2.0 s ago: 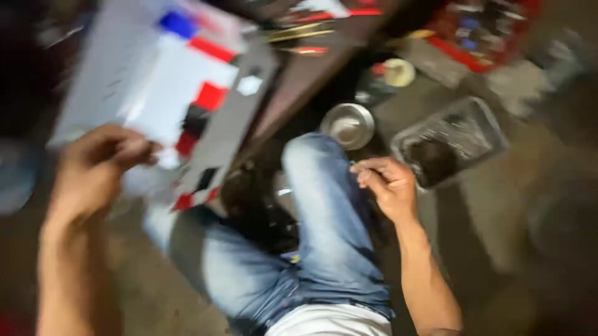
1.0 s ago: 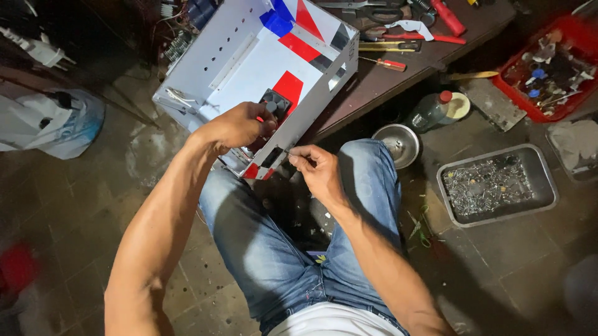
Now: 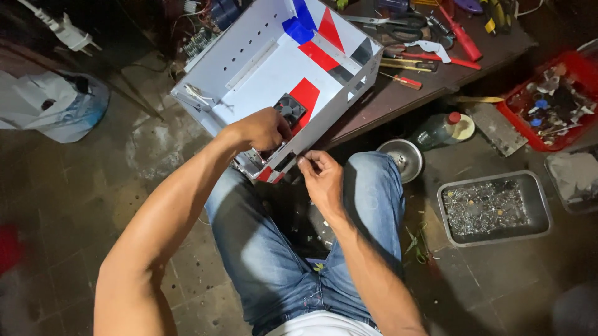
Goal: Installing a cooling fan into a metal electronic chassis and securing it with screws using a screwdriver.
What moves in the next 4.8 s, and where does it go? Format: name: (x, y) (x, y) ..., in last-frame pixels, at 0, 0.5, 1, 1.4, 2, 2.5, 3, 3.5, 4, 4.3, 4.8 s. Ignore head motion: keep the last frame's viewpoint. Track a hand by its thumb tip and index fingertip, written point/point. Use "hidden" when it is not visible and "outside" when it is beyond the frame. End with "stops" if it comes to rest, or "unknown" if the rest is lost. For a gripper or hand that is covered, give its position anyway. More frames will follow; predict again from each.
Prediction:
left hand: (284, 139)/(288, 139) (282, 145)/(291, 137) (286, 138)/(292, 135) (282, 147)/(293, 135) (285, 147)/(295, 133) (325, 129)/(297, 136) (322, 128)/(299, 133) (327, 127)/(297, 139) (325, 127)/(292, 146) (324, 126)/(292, 144) (327, 122)/(294, 140)

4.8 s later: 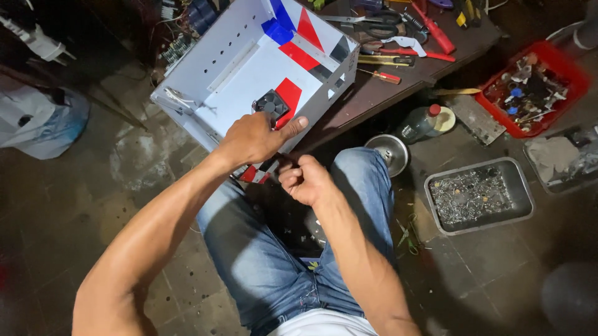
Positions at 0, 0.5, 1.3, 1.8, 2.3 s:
left hand: (306, 119)/(276, 139) (305, 121)/(274, 137) (273, 141)/(272, 134) (267, 143)/(273, 138) (265, 143)/(273, 138)

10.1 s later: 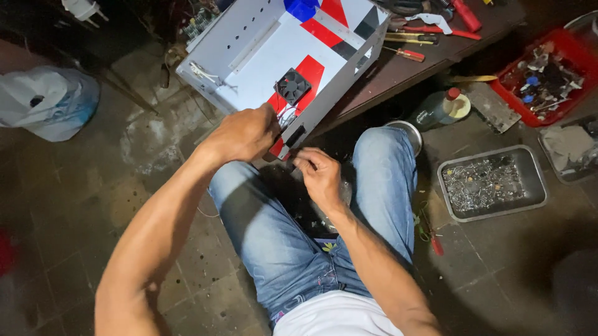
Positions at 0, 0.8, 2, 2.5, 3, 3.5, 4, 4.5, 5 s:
left hand: (277, 129)/(271, 127) (284, 118)/(282, 123) (286, 120)/(285, 131) (272, 135)/(270, 134) (270, 142)/(259, 138) (263, 136)/(255, 132) (272, 144)/(267, 133) (273, 146)/(278, 130) (276, 143)/(268, 129)

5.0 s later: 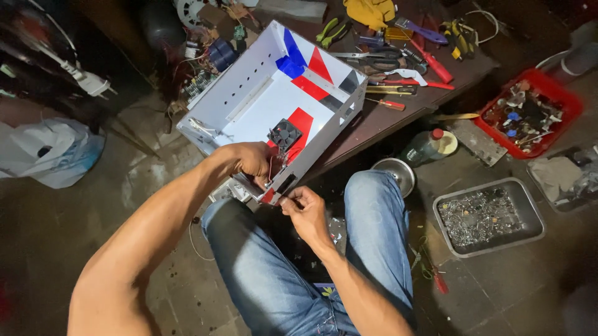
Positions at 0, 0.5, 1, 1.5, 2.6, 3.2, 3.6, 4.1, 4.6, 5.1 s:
left hand: (270, 189)/(261, 176) (261, 191)/(255, 174) (264, 194)/(259, 177) (259, 191)/(257, 175) (272, 180)/(269, 175) (256, 190)/(260, 174) (267, 188)/(270, 172) (260, 190)/(262, 174) (255, 182)/(258, 171) (170, 162)/(165, 167)
right hand: (282, 200)/(285, 199) (281, 203)/(283, 199) (280, 201)/(280, 200) (280, 202)/(280, 201) (275, 203)/(277, 199) (276, 203)/(276, 199) (274, 204)/(274, 201) (275, 203)/(276, 200) (285, 200)/(284, 195) (261, 151)/(267, 152)

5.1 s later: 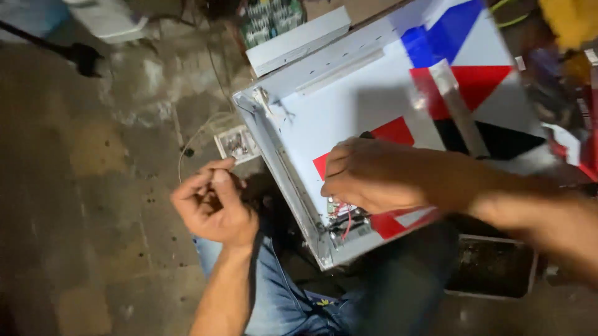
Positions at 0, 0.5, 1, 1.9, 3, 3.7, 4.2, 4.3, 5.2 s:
small black cooling fan: (368, 140) (369, 148) (387, 153) (382, 156) stops
left hand: (220, 176)/(209, 181) (223, 149)/(213, 154) (225, 149)/(218, 152) (249, 230)/(248, 231) outside/(302, 326) (326, 221)/(334, 214) (318, 190)/(325, 181) (313, 182)/(319, 173) (313, 174)/(321, 164)
right hand: (349, 188)/(363, 200) (342, 202)/(355, 210) (330, 213)/(330, 221) (380, 221)/(374, 215) (416, 299)/(423, 291) (450, 329)/(456, 313) (362, 302)/(357, 285) stops

